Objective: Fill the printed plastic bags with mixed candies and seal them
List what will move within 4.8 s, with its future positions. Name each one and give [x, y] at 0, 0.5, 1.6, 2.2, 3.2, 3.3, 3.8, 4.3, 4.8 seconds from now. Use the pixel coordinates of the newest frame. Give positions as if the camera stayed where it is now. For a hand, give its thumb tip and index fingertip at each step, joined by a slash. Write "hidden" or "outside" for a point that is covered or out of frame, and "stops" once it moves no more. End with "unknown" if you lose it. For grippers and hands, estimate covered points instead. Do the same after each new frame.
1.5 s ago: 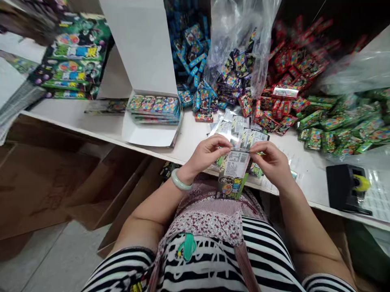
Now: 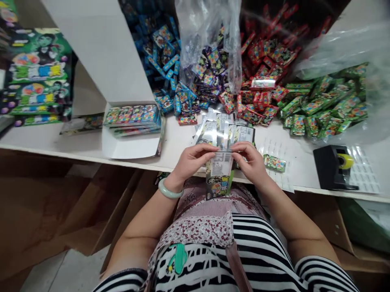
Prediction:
printed plastic candy bag: [220, 174] [233, 171] [234, 175] [231, 175] [218, 145] [217, 147] [219, 151] [213, 149] [215, 154]
green candy pack: hidden hidden hidden hidden hidden [310, 121] [306, 111] [230, 144] [233, 157]
left hand: [214, 154]/[215, 150] [228, 149]/[224, 148] [233, 152]/[232, 152] [233, 152]/[227, 148] [197, 138]/[191, 133] [197, 139]/[189, 133] [198, 147]/[188, 136] [229, 144]/[229, 151] [223, 152]/[225, 144]
right hand: [232, 154]/[229, 152] [295, 146]/[292, 144] [234, 147]/[241, 148] [229, 147]/[234, 142] [311, 128]/[332, 115] [306, 127]/[316, 116] [309, 101]/[305, 98] [231, 171]/[220, 173] [233, 167]/[229, 145]

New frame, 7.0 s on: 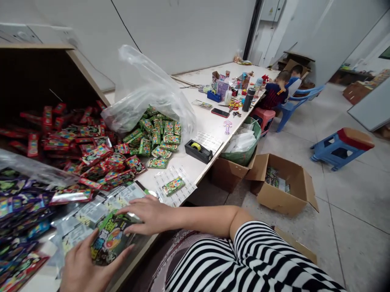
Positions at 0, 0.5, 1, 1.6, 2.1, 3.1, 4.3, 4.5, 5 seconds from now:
printed plastic candy bag: hidden [110, 242] [89, 257] [126, 222] [101, 251] [79, 271] [81, 269] [86, 268] [92, 266]
red candy pack: hidden hidden hidden hidden hidden [117, 210] [111, 234] [117, 237] [113, 233]

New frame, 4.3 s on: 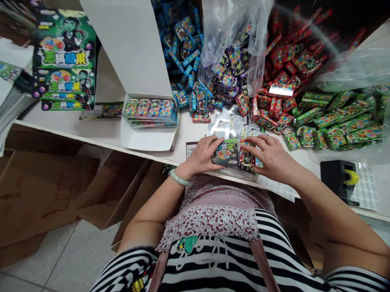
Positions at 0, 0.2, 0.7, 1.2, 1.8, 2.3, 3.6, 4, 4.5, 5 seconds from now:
printed plastic candy bag: [225, 152] [225, 153] [227, 157] [231, 155] [215, 147] [207, 147] [220, 155] [224, 155] [206, 148] [199, 150]
purple candy pack: hidden hidden hidden hidden [230, 94] [237, 109] [240, 157] [246, 156] hidden hidden
left hand: [226, 170]/[227, 138] [225, 169]/[224, 138] [226, 175]/[229, 143] [228, 172]/[231, 140] [218, 163]/[213, 132] [210, 161]/[202, 130] [220, 170]/[221, 140] [221, 172]/[221, 140] [213, 164]/[205, 136] [205, 166]/[192, 136]
right hand: [254, 162]/[241, 146] [253, 169]/[240, 156] [257, 167]/[242, 154] [250, 163]/[237, 144] [231, 96]/[229, 89] [237, 116]/[234, 108] [247, 165]/[232, 152] [240, 162]/[230, 145] [219, 152]/[211, 141] [202, 105]/[209, 95]

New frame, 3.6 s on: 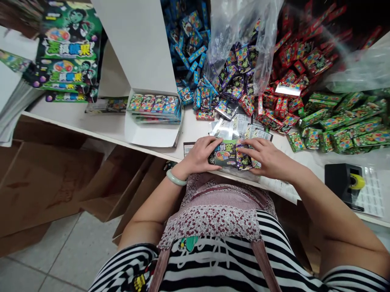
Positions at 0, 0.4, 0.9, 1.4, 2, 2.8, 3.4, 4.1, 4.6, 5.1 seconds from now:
printed plastic candy bag: [223, 153] [227, 154] [209, 146] [202, 148] [208, 149] [221, 156] [220, 154] [233, 175] [235, 177] [234, 178]
blue candy pack: hidden hidden hidden [207, 94] [232, 136] [240, 148] [235, 150] [237, 152] [240, 156] [238, 159]
left hand: [222, 169]/[224, 138] [223, 170]/[225, 138] [215, 163]/[208, 134] [207, 165]/[196, 134] [212, 165]/[202, 134] [222, 174]/[218, 140] [224, 170]/[217, 140] [230, 162]/[227, 148] [235, 156]/[233, 154] [235, 156]/[229, 157]
right hand: [250, 165]/[235, 151] [243, 162]/[233, 144] [222, 151]/[214, 139] [206, 102]/[213, 93] [234, 141]/[238, 121] [242, 150]/[248, 135] [233, 149]/[234, 148] [246, 160]/[249, 152] [247, 159]/[251, 158] [244, 160]/[247, 159]

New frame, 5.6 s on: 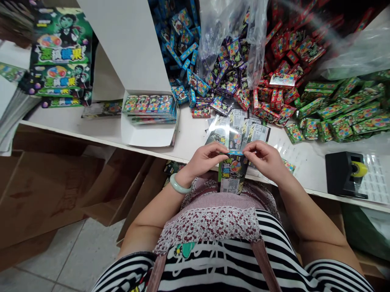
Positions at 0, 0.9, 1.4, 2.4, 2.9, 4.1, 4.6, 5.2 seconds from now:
printed plastic candy bag: [232, 173] [234, 168] [236, 169] [233, 169] [164, 95] [144, 100] stops
blue candy pack: [235, 153] [237, 148] [240, 148] [192, 117] [158, 94] hidden hidden hidden
printed plastic candy bag: hidden [255, 147] [255, 147] [255, 147] [255, 147] [255, 147] [252, 148] [262, 141]
left hand: [229, 158]/[228, 156] [228, 149]/[226, 148] [234, 149]/[231, 148] [237, 151]/[232, 149] [148, 112]/[146, 96] [238, 157]/[238, 143] [240, 160]/[239, 143] [240, 136]/[247, 132]
right hand: [244, 154]/[244, 156] [303, 150]/[301, 147] [307, 154]/[309, 156] [234, 148]/[238, 142] [253, 135]/[251, 136] [247, 141]/[252, 122] [245, 138]/[251, 122] [266, 140]/[261, 137]

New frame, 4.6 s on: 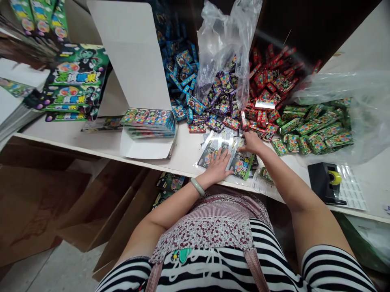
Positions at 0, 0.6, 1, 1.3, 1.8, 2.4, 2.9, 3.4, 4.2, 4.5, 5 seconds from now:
printed plastic candy bag: [243, 160] [246, 151] [236, 162] [225, 175] [222, 192] [222, 204] [224, 219] [227, 230] [224, 231] [228, 218] [245, 193]
left hand: [232, 171]/[231, 155] [230, 148]/[236, 145] [220, 157]/[225, 151] [218, 161]/[220, 159] [212, 171]/[209, 154] [216, 188]/[210, 154] [215, 181]/[215, 178] [228, 188]/[225, 183] [223, 190]/[227, 188] [225, 187]/[228, 177] [230, 170]/[228, 169]
right hand: [237, 152]/[241, 137] [251, 151]/[248, 149] [239, 155]/[236, 155] [229, 179]/[231, 170] [225, 198]/[228, 188] [236, 198]/[238, 178] [241, 182]/[241, 177] [242, 188]/[246, 187] [242, 192]/[241, 191] [242, 187]/[242, 186] [279, 160]/[276, 159]

